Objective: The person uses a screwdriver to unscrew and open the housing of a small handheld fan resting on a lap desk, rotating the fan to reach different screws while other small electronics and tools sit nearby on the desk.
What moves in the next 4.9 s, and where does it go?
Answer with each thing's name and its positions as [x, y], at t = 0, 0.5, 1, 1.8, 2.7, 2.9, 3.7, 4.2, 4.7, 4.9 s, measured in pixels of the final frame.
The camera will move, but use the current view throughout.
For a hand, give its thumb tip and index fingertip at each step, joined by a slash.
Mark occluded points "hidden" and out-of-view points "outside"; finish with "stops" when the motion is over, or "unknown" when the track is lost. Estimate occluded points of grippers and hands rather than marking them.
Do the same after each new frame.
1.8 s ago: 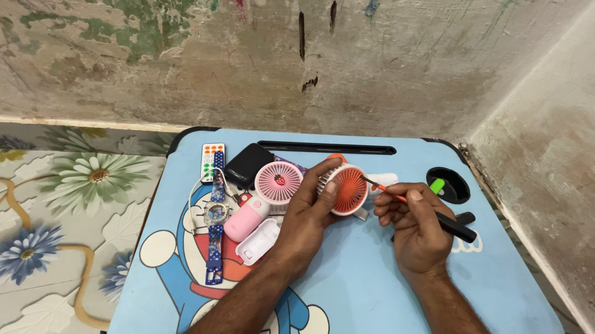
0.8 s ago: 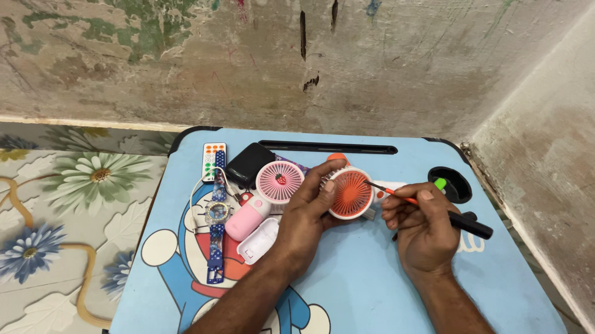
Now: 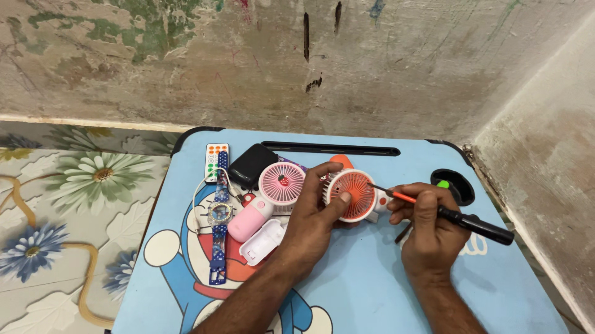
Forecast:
long black-handled screwdriver with orange shaft: [444, 213] [446, 216] [425, 221] [435, 210] [440, 199] [440, 198] [441, 194] [451, 198] [447, 204] [443, 206]
left hand: [346, 194]/[341, 168] [348, 190]/[349, 163] [342, 184]/[348, 163] [335, 182]/[347, 165] [336, 182]/[348, 168] [334, 182]/[348, 168] [336, 184]/[348, 169] [334, 181]/[345, 166] [340, 192]/[339, 164] [341, 189]/[339, 163]
right hand: [430, 194]/[407, 193] [416, 193]/[408, 192] [394, 197]/[384, 193] [411, 191]/[392, 186] [424, 185]/[400, 185] [425, 184]/[400, 186] [421, 181]/[400, 185] [431, 182]/[409, 183] [430, 187]/[408, 183] [426, 188]/[406, 183]

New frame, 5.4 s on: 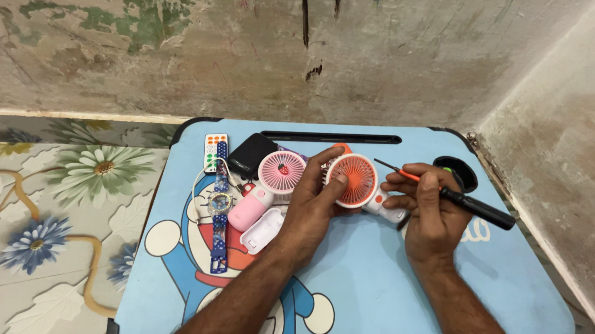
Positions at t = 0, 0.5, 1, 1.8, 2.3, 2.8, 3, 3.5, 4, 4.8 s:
orange and white handheld fan: [355, 181] [354, 182] [356, 180] [368, 146] [367, 138] [369, 133] [370, 135] [372, 136] [370, 142] [372, 159]
long black-handled screwdriver with orange shaft: [447, 193] [435, 164] [415, 137] [451, 142] [459, 150] [455, 149] [454, 150] [449, 151] [444, 147] [440, 145]
left hand: [344, 175]/[343, 149] [341, 175]/[342, 153] [347, 177]/[341, 151] [359, 139]/[351, 120] [357, 145]/[350, 113] [357, 147]/[351, 108] [356, 145]/[351, 107] [361, 146]/[353, 106] [359, 151]/[352, 114] [365, 169]/[353, 136]
right hand: [430, 176]/[409, 169] [413, 146]/[397, 143] [394, 118]/[381, 119] [434, 118]/[420, 116] [443, 124]/[419, 129] [442, 125]/[420, 135] [441, 126]/[419, 135] [435, 126]/[415, 135] [423, 121]/[405, 135] [416, 120]/[395, 140]

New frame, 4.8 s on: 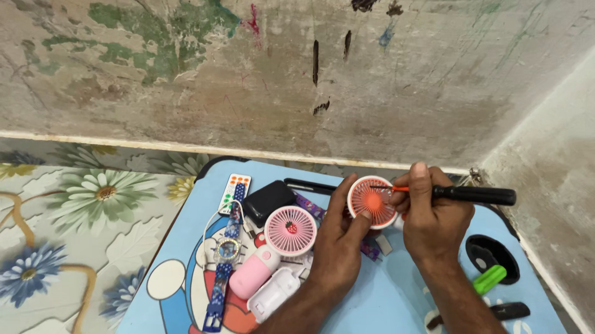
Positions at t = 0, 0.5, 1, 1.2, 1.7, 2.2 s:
long black-handled screwdriver with orange shaft: [443, 192] [457, 200] [445, 196] [437, 200] [451, 188] [451, 207]
left hand: [368, 213]/[355, 177] [368, 213]/[358, 179] [356, 198]/[355, 174] stops
right hand: [419, 166]/[398, 183] [440, 176]/[415, 189] [416, 177]/[403, 185] [403, 183]/[402, 189] [425, 173]/[406, 184] [420, 183]/[416, 191]

